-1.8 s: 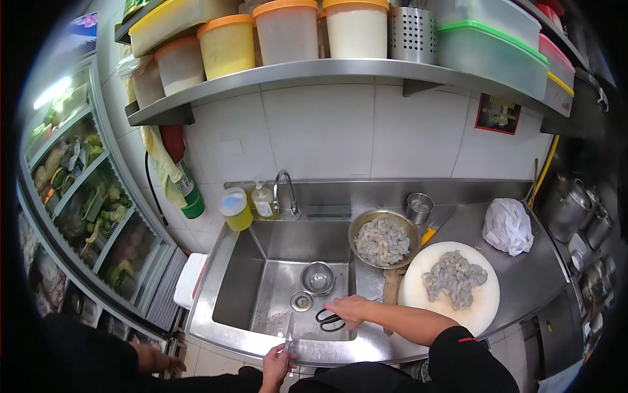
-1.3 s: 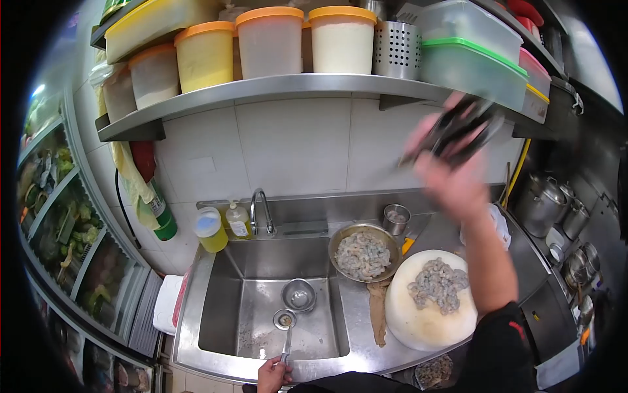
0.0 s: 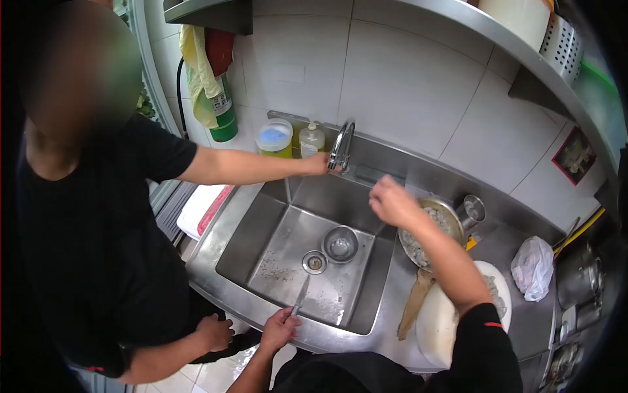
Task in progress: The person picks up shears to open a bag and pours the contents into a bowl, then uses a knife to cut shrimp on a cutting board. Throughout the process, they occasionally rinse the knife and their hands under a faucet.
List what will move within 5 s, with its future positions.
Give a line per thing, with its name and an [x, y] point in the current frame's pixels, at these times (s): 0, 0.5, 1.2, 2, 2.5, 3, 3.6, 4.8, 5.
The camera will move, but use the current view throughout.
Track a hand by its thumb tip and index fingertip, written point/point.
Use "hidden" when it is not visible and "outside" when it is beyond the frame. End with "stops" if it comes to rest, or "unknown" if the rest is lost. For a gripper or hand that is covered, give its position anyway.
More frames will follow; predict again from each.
black-handled kitchen shears: hidden hidden hidden hidden hidden hidden hidden [412, 385] outside
left hand: [296, 318]/[295, 311] [294, 316]/[297, 312] [295, 314]/[298, 312] [291, 314]/[299, 319] [294, 312]/[298, 310] [293, 311]/[296, 306] [293, 310]/[295, 310] [298, 318]/[299, 318] [295, 305]/[295, 309]
right hand: [372, 204]/[375, 196] [329, 183]/[346, 166] [339, 180]/[338, 182] [480, 207]/[475, 178] unknown

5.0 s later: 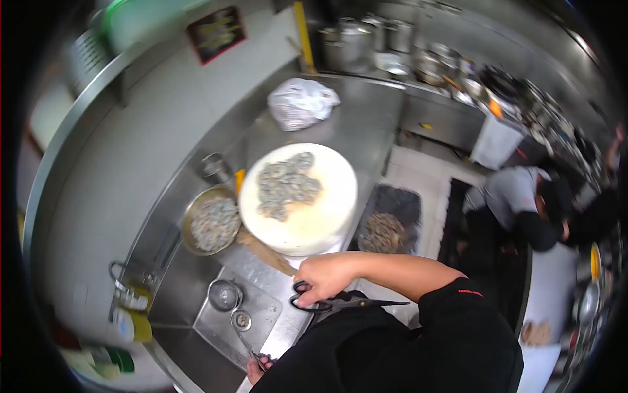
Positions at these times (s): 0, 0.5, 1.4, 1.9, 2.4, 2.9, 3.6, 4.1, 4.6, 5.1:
small steel knife with dark handle: [251, 354] [251, 351] [250, 347] [235, 316] [292, 252] [300, 231] [302, 242] [289, 261] [272, 271] [292, 235]
raw peeled shrimp: hidden hidden hidden [312, 202] [309, 219] [308, 218] [307, 222] [288, 213] hidden hidden
raw peeled shrimp: hidden hidden hidden hidden hidden hidden hidden hidden [284, 208] [307, 220]
left hand: [250, 358]/[256, 358] [257, 345]/[264, 349] [250, 357]/[258, 355] [247, 324]/[249, 323] [296, 274]/[290, 271] [300, 248]/[295, 240] [304, 258]/[300, 250] [292, 283]/[287, 275] [276, 289]/[272, 284] [291, 252]/[288, 246]
right hand: [304, 304]/[317, 291] [498, 326]/[501, 322] [521, 327]/[529, 328] [321, 211]/[317, 209] [312, 223]/[319, 219] [318, 218]/[312, 219] [312, 222]/[309, 220] [293, 219]/[292, 214] [286, 213]/[284, 208] [313, 215]/[306, 217]

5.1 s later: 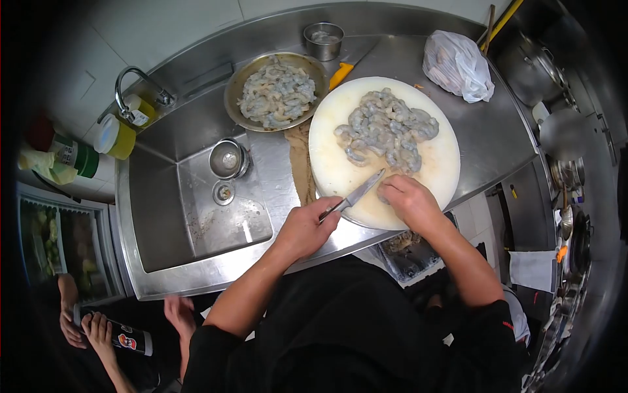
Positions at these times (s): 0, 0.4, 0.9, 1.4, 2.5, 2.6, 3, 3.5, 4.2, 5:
small steel knife with dark handle: [353, 197] [361, 195] [338, 228] [307, 216] [357, 199] [357, 200] [336, 228] [312, 221] [330, 207] [347, 211]
raw peeled shrimp: hidden hidden hidden [354, 156] [372, 203] [372, 204] [370, 200] hidden hidden hidden
left hand: [337, 216]/[338, 202] [348, 210]/[349, 197] [315, 248]/[319, 232] [290, 242]/[291, 228] [343, 216]/[343, 204] [342, 217]/[343, 205] [315, 252]/[317, 235] [297, 244]/[300, 230] [316, 230]/[318, 215] [332, 235]/[332, 220]
right hand: [391, 197]/[384, 192] [388, 206]/[385, 196] [382, 203]/[385, 195] [365, 155]/[365, 149] [383, 208]/[379, 203] [382, 209]/[380, 202] [377, 206]/[377, 200] [347, 142]/[347, 133] [390, 200]/[387, 193] [373, 207]/[377, 201]

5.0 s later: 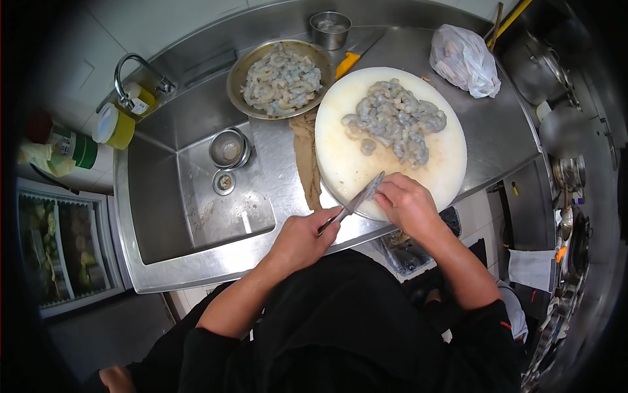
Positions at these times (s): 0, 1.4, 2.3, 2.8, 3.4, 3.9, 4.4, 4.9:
small steel knife with dark handle: [354, 202] [342, 219] [338, 200] [281, 222] [284, 217] [361, 196] [369, 193] [357, 229]
raw peeled shrimp: [375, 189] [370, 183] [378, 189] [353, 107] hidden hidden hidden hidden
left hand: [338, 227]/[338, 211] [323, 244]/[321, 227] [324, 227]/[319, 212] [274, 252]/[270, 236] [276, 246]/[272, 229] [351, 222]/[346, 206] [358, 213]/[356, 200] [343, 258]/[341, 239]
right hand: [381, 198]/[385, 192] [386, 183]/[390, 176] [405, 197]/[395, 186] [362, 112]/[357, 102] [391, 184]/[385, 172] [399, 195]/[394, 194] [398, 196]/[394, 193] [389, 196]/[393, 191]

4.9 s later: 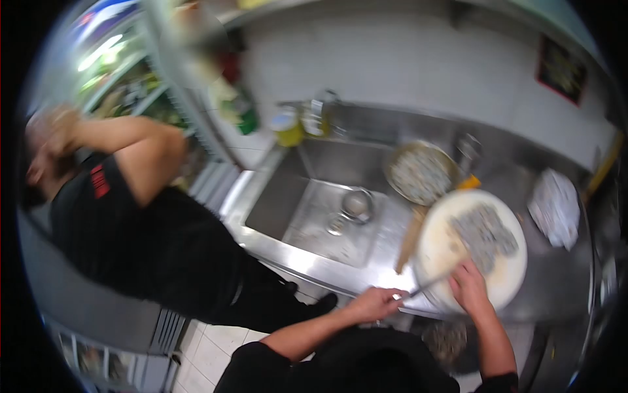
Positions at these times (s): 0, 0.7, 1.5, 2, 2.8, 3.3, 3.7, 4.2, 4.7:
small steel knife with dark handle: [420, 290] [406, 282] [402, 277] [416, 272] [427, 269] [408, 287] [403, 282] [398, 285] [401, 276]
raw peeled shrimp: hidden hidden [455, 246] [449, 268] [447, 267] [445, 265] hidden hidden hidden
left hand: [400, 303]/[406, 292] [390, 291]/[395, 282] [385, 288]/[388, 283] [399, 285]/[402, 277] [413, 276]/[416, 267] [390, 300]/[394, 289] [388, 298]/[390, 285] [382, 297]/[384, 284] [387, 286]/[392, 273]
right hand: [452, 278]/[456, 276] [464, 280]/[465, 274] [460, 253]/[460, 251] [450, 269]/[453, 272] [452, 274]/[450, 271] [448, 270]/[449, 267] [449, 242]/[447, 232] [455, 249]/[456, 243] [481, 263]/[501, 236]

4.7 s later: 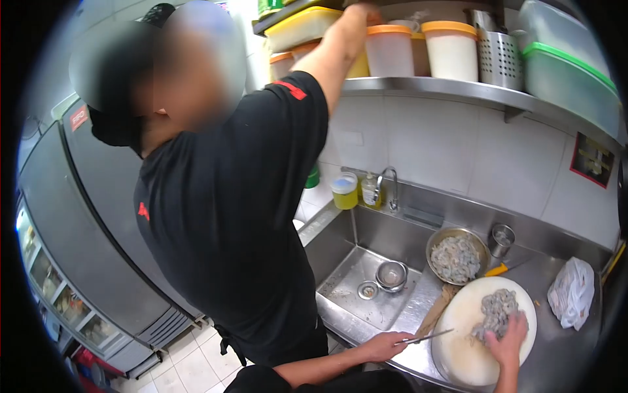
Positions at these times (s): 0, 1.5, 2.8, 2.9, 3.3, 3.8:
small steel knife with dark handle: [420, 339] [430, 346] [439, 329] [436, 331] [431, 333] [425, 335]
left hand: [406, 345]/[412, 336] [410, 358]/[422, 344] [427, 339]/[434, 328] [422, 341]/[430, 329] unknown
right hand: [491, 337]/[514, 315] [459, 312]/[467, 287] [491, 305]/[503, 293] [487, 310]/[499, 296] [491, 312]/[503, 292] [484, 305]/[492, 299]

